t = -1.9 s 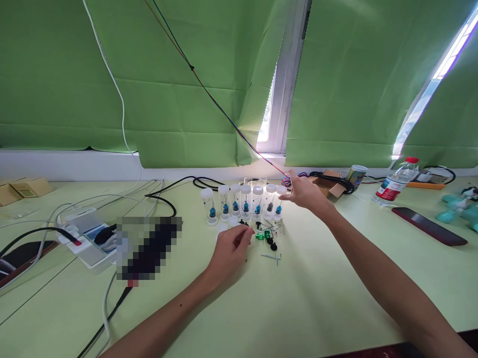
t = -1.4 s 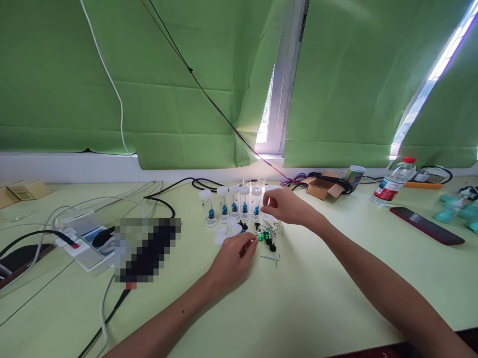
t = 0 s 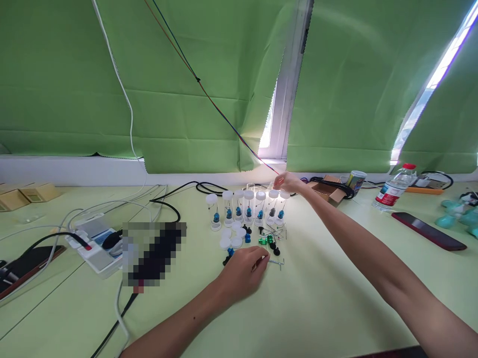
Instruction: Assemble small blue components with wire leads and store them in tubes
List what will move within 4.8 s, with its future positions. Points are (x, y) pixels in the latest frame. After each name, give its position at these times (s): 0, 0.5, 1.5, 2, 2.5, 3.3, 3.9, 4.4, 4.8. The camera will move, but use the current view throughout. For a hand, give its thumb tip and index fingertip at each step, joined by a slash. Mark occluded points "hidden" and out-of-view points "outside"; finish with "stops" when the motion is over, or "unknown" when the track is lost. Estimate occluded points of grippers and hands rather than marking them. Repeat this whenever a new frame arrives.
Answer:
left hand: (265, 258)/(268, 268) (265, 258)/(267, 269) (266, 258)/(268, 269) (266, 260)/(268, 270) (266, 261)/(268, 273) (225, 212)/(230, 225) (228, 215)/(234, 229) (233, 219)/(233, 230) (233, 225)/(232, 230)
right hand: (275, 189)/(274, 189) (282, 174)/(284, 175) (255, 203)/(260, 204) (257, 209)/(263, 211) unknown

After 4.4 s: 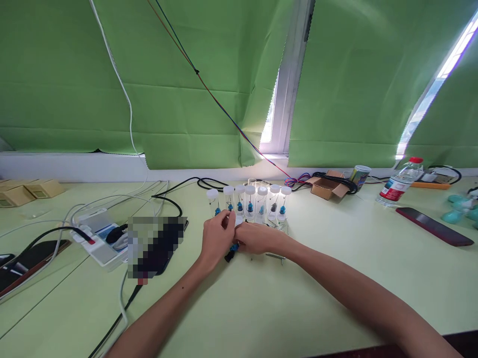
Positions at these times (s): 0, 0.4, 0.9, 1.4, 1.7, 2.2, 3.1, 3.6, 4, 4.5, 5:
small blue component: (235, 248) (238, 245) (260, 226) (264, 232) (269, 227) (269, 228) (267, 234) (262, 239) stops
left hand: (234, 213)/(234, 224) (233, 220)/(233, 225) (233, 239)/(229, 245) (242, 240)/(238, 245) (246, 238)/(239, 242) (246, 231)/(239, 237) (263, 241)/(269, 232) (265, 241)/(264, 241) (262, 240)/(265, 237) (260, 239)/(263, 231) (264, 242)/(266, 233)
right hand: (246, 245)/(246, 250) (248, 244)/(251, 248) (264, 231)/(261, 228) (267, 237)/(264, 233) (272, 233)/(269, 230) (272, 233)/(269, 231) (269, 237)/(265, 235) (270, 236)/(269, 243) (268, 237)/(267, 240) (269, 238)/(267, 239) (278, 224)/(276, 225)

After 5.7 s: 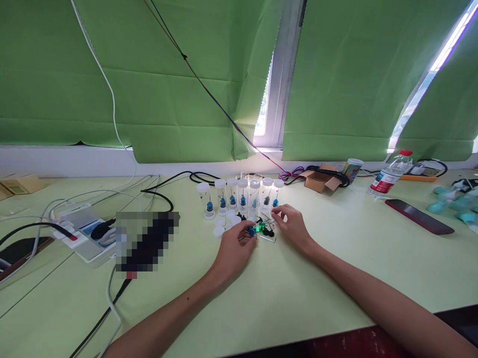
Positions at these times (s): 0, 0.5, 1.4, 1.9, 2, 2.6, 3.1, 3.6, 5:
small blue component: (252, 231) (249, 228) (249, 229) (250, 230) (251, 230) (241, 221) stops
thin metal wire lead: hidden hidden (269, 220) (269, 220) (269, 220) (270, 219) (271, 216) (270, 215) (274, 211)
left hand: (256, 236)/(257, 226) (255, 230)/(254, 225) (256, 230)/(254, 227) (256, 231)/(255, 228) (256, 231)/(255, 228) (248, 222)/(243, 221) stops

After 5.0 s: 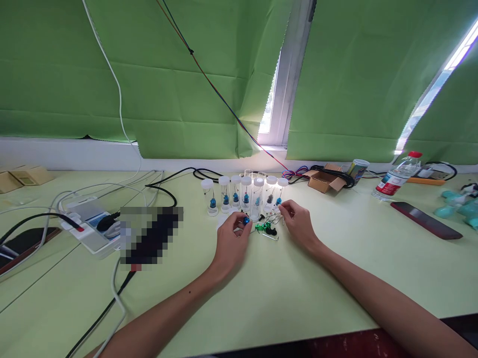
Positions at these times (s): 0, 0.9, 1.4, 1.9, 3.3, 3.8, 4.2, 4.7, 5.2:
small blue component: (246, 220) (247, 221) (246, 221) (246, 220) hidden (250, 225) (253, 232) stops
left hand: (252, 221)/(249, 221) (253, 221)/(250, 222) (253, 222)/(250, 222) (253, 221)/(250, 221) (212, 197)/(218, 198) (254, 225)/(255, 223) (258, 234)/(262, 232) stops
right hand: (280, 207)/(280, 211) (285, 204)/(284, 203) (285, 206)/(284, 203) (282, 214)/(285, 209) (283, 207)/(287, 207) (289, 204)/(291, 203) (285, 208)/(286, 207) (282, 211)/(283, 209) (281, 212)/(282, 211)

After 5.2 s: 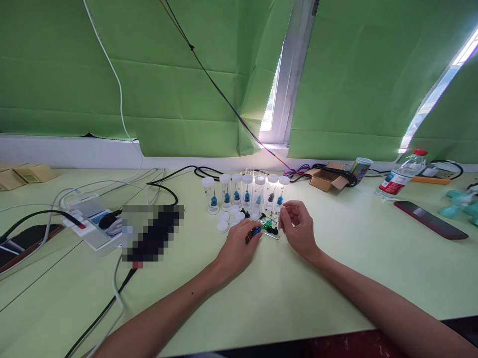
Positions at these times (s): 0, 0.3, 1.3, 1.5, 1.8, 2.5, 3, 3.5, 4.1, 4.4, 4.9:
small blue component: (256, 231) (255, 232) (257, 232) (257, 232) (258, 234) (264, 239) (266, 245) (266, 249) hidden hidden hidden
thin metal wire lead: (280, 212) (280, 212) (279, 212) (278, 212) (277, 214) (275, 215) (273, 217) (272, 222) hidden hidden hidden
left hand: (260, 233)/(264, 229) (260, 233)/(265, 230) (261, 234)/(266, 231) (261, 234)/(266, 231) (262, 235)/(266, 232) (271, 238)/(273, 235) (271, 232)/(276, 239) (274, 236)/(273, 245) (252, 212)/(252, 220) (240, 204)/(239, 210) (240, 204)/(241, 213)
right hand: (282, 211)/(284, 209) (282, 210)/(283, 209) (282, 211)/(282, 211) (280, 211)/(281, 211) (279, 212)/(279, 212) (277, 214)/(277, 213) (276, 214)/(276, 211) (274, 217)/(274, 213) (277, 212)/(276, 213) (265, 224)/(263, 226) (244, 235)/(247, 238)

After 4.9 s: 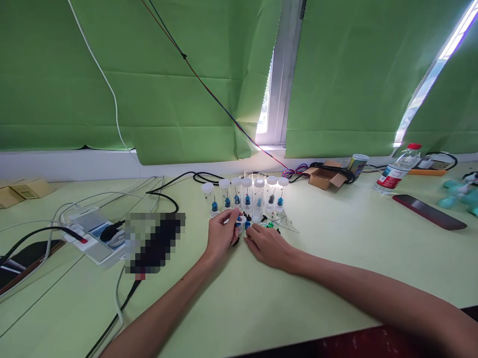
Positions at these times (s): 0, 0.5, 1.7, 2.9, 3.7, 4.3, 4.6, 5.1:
small blue component: hidden (244, 224) (248, 229) (256, 236) (257, 242) stops
left hand: (241, 208)/(242, 217) (244, 210)/(248, 221) (249, 214)/(252, 225) (259, 223)/(262, 235) (259, 226)/(260, 245) stops
right hand: (247, 239)/(250, 241) (249, 238)/(250, 240) (259, 227)/(256, 229) (262, 227)/(257, 226) (261, 233)/(252, 235) (260, 235)/(253, 237) (260, 235)/(252, 235) (260, 234)/(252, 233)

